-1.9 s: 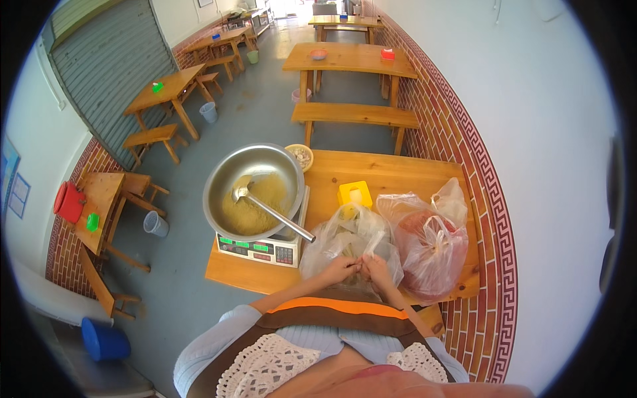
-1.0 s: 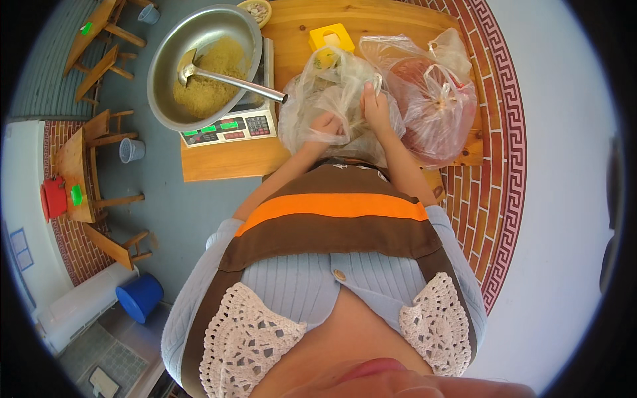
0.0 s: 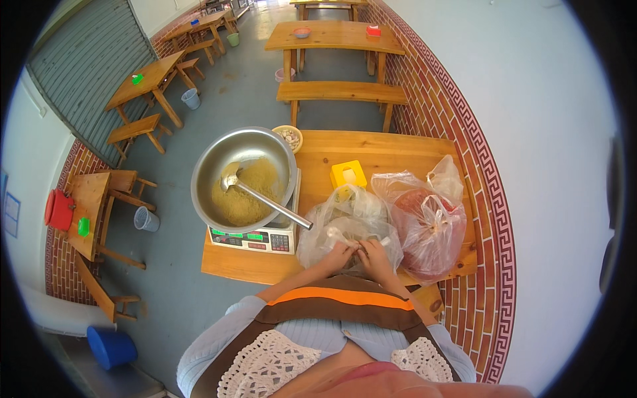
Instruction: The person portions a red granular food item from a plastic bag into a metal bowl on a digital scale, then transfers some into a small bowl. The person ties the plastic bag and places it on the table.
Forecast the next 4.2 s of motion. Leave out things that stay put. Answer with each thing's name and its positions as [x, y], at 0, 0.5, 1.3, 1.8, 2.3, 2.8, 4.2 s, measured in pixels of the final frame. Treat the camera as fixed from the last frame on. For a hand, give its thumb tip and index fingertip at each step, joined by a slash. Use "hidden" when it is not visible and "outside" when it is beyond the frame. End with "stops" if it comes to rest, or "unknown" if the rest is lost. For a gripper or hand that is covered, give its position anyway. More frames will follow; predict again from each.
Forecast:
left hand: [355, 251]/[356, 247] [354, 256]/[357, 252] [355, 260]/[350, 257] [342, 261]/[337, 262] [328, 244]/[330, 235] [377, 266]/[385, 249] [330, 265]/[327, 265]
right hand: [359, 252]/[359, 245] [356, 249]/[357, 250] [355, 253]/[355, 258] [376, 240]/[377, 240] [412, 256]/[412, 239] [368, 264]/[366, 255] [389, 216]/[383, 225]

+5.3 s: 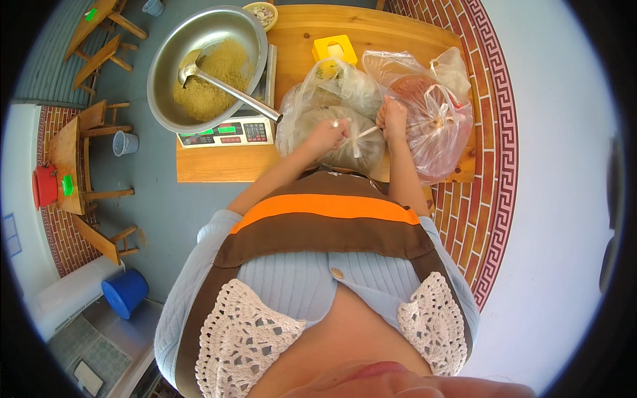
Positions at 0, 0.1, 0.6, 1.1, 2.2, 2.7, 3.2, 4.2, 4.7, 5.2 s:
clear plastic bag of greenish spice powder: [331, 115] [331, 115] [328, 113] [327, 113] [330, 117] [331, 113] [336, 122] [337, 115] [359, 76] [382, 45]
left hand: [347, 121]/[345, 135] [350, 125]/[345, 140] [357, 142]/[361, 138] [347, 132]/[350, 136] [345, 147]/[341, 149] [318, 147]/[324, 136] [304, 158]/[301, 160] [311, 154]/[311, 142] [344, 100]/[344, 100] [346, 78]/[346, 68]
right hand: [387, 95]/[390, 112] [387, 95]/[390, 112] [345, 121]/[351, 120] [350, 138]/[348, 133] [360, 136]/[363, 133] [345, 148]/[344, 132] [349, 109]/[351, 98] [360, 89]/[370, 79] [406, 40]/[407, 34] [434, 40]/[433, 39]

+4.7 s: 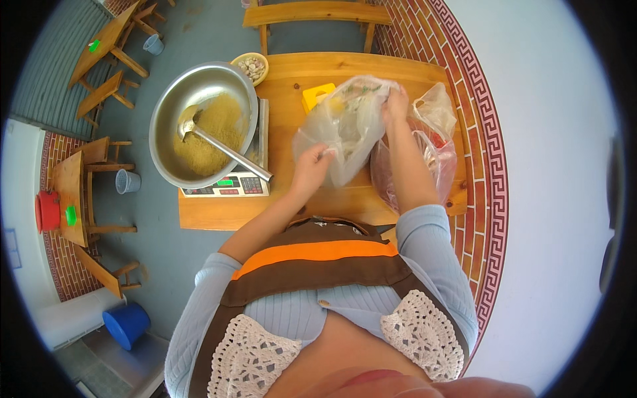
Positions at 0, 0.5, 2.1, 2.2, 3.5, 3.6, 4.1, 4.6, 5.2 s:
clear plastic bag of greenish spice powder: [345, 127] [365, 91] stops
plastic bag of red chili flakes: [426, 164] [426, 164] [407, 175] [404, 181] [360, 180] stops
left hand: [332, 153]/[332, 153] [333, 131]/[333, 120] [340, 187]/[346, 185] [344, 187]/[349, 182] [341, 191]/[347, 187] [323, 200]/[320, 194] [366, 178]/[363, 177] [384, 173]/[376, 181] [357, 180]/[354, 178]
right hand: [390, 84]/[391, 77] [418, 80]/[417, 78] [415, 128]/[418, 139] [412, 143]/[414, 154] [385, 190]/[385, 184] [406, 195]/[406, 189] [361, 195]/[363, 185] [382, 213]/[380, 210] [368, 181]/[369, 170]

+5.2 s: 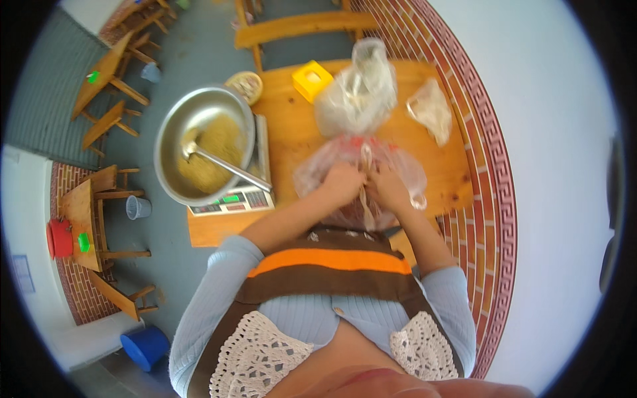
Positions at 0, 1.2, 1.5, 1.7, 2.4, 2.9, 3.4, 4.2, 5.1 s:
plastic bag of red chili flakes: [360, 182] [374, 180] [374, 181] [374, 177] [375, 181] [370, 174] stops
long-handled metal ladle: [222, 163] [222, 163] [222, 163] [222, 163] [222, 163] [219, 158] [222, 151] [249, 144] [243, 154]
left hand: [358, 184]/[355, 182] [319, 179]/[334, 158] [363, 182]/[381, 162] [358, 182]/[361, 175] [340, 174]/[355, 146] [192, 225]/[194, 218] [246, 234]/[254, 215] [268, 220]/[275, 197] [276, 222]/[282, 212]
right hand: [369, 184]/[369, 172] [416, 156]/[425, 141] [408, 149]/[412, 126] [406, 162]/[404, 135] [374, 168]/[371, 151] [257, 176]/[252, 163] [270, 192]/[265, 175] [283, 210]/[285, 197] [276, 211]/[276, 205]

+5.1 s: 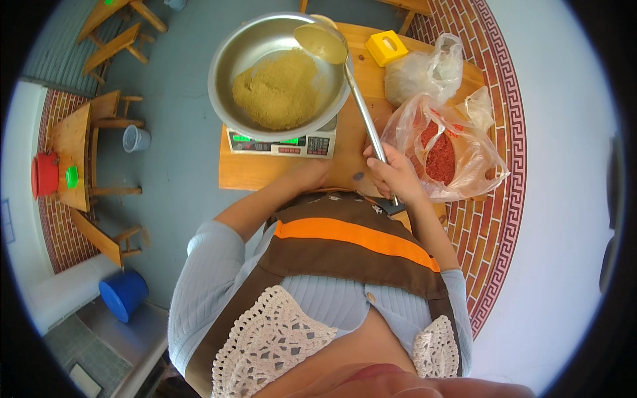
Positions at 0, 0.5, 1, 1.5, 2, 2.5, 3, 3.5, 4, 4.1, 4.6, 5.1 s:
plastic bag of red chili flakes: [441, 150] [441, 150] [444, 155] [424, 156] [421, 160] [460, 151] [436, 154] [440, 156] [432, 159] [433, 160] stops
long-handled metal ladle: [357, 98] [512, 165] [455, 191] [456, 182] [444, 186] [443, 202] [447, 196] [455, 202] [460, 205] [460, 206] [464, 205] [469, 206]
left hand: [329, 174]/[334, 164] [412, 154]/[424, 120] [428, 155]/[433, 136] [366, 134]/[361, 145] [371, 137]/[369, 146] [465, 162]/[471, 152] [400, 152]/[398, 151] [409, 157]/[404, 154] [427, 128]/[428, 124] [426, 129]/[426, 127] [418, 136]/[417, 134] [413, 137]/[410, 137]
right hand: [372, 163]/[370, 157] [463, 237]/[465, 231] [441, 246]/[446, 244] [446, 221]/[442, 233] [440, 214]/[435, 227] [432, 216]/[427, 221] [439, 225]/[432, 223] [447, 236]/[440, 233] [450, 242]/[442, 238] [451, 243]/[443, 239] [456, 244]/[447, 239] [462, 253]/[451, 247]

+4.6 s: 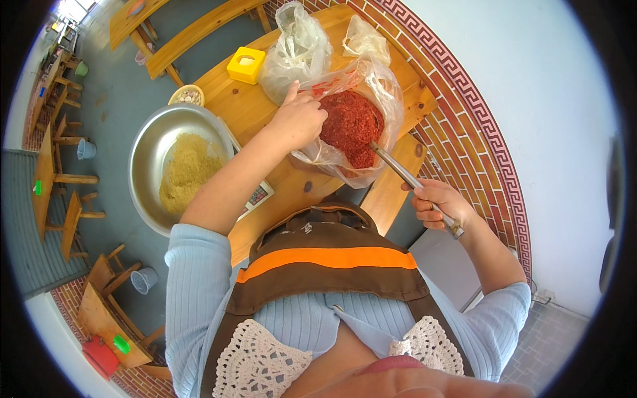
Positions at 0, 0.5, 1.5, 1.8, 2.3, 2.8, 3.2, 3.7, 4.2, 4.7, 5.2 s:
plastic bag of red chili flakes: [350, 123] [348, 124] [326, 138] [326, 125] [335, 121] [343, 117] [331, 137] [341, 129] stops
long-handled metal ladle: [387, 159] [389, 160] [238, 161] [217, 158] [197, 148] [201, 151] [340, 107] [386, 141] [382, 122] [370, 150] [376, 152]
left hand: [315, 123]/[314, 122] [311, 128]/[310, 130] [318, 174]/[324, 155] [318, 181]/[324, 175] [336, 185]/[339, 180] [337, 195]/[342, 190] [337, 197]/[346, 189] [333, 186]/[341, 174] [323, 193]/[330, 182] [323, 199]/[331, 189] [323, 206]/[331, 197]
right hand: [418, 189]/[408, 191] [427, 196]/[415, 197] [302, 175]/[292, 178] [257, 176]/[248, 162] [264, 158]/[229, 147] [254, 169]/[226, 147] [392, 188]/[379, 139] [414, 189]/[411, 158] [401, 164]/[396, 135] [386, 180]/[383, 161] [397, 187]/[389, 169]

